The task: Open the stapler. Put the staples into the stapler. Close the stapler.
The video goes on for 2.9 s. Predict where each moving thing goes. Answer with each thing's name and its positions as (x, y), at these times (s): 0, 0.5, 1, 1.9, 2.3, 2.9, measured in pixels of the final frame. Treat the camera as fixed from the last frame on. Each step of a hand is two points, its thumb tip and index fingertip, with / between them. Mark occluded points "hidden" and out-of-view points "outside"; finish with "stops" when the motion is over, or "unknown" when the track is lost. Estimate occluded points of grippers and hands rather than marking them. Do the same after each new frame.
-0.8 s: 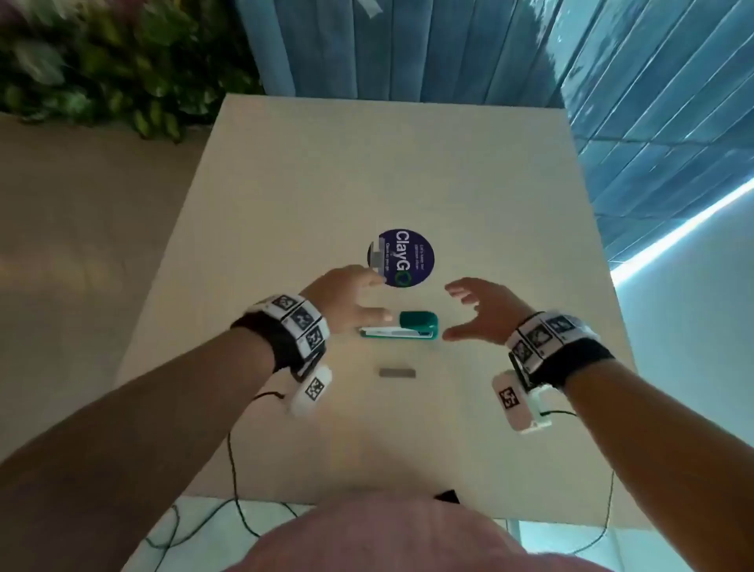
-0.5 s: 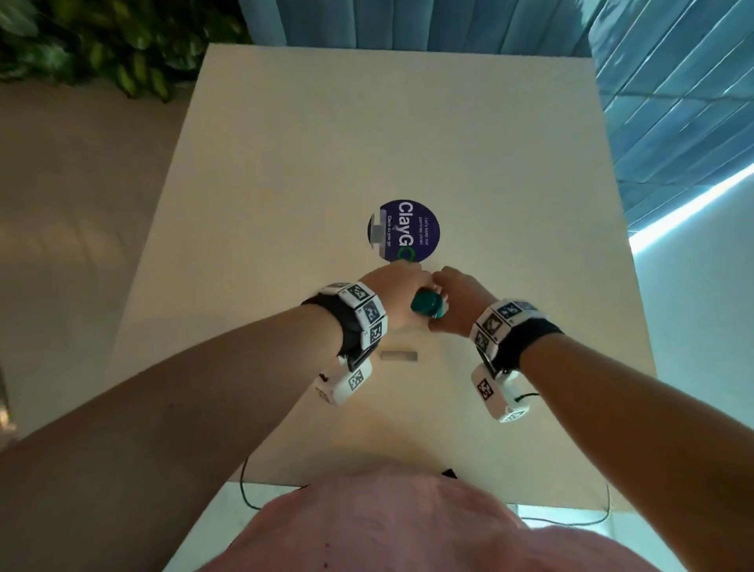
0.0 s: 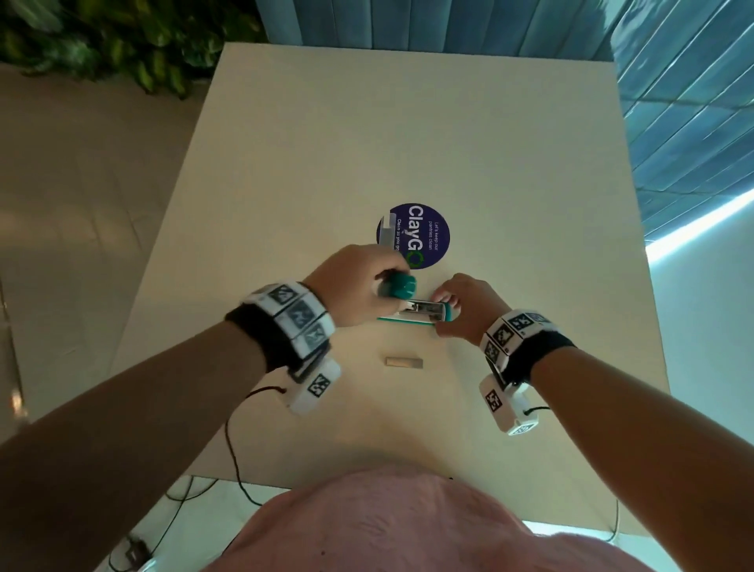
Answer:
teal and white stapler: (412, 304) (379, 309) (377, 311) (373, 310) (374, 310) (394, 307)
strip of metal staples: (404, 362) (404, 362) (403, 362) (422, 308) stops
left hand: (401, 306)/(405, 280) (304, 321)/(311, 299) (305, 321)/(310, 300) (305, 320)/(310, 300) (305, 321)/(311, 299) (348, 295)/(355, 268)
right hand: (435, 331)/(433, 305) (437, 329)/(432, 307) (404, 381)/(401, 354) (425, 307)/(421, 305) (424, 322)/(419, 301) (437, 332)/(437, 304)

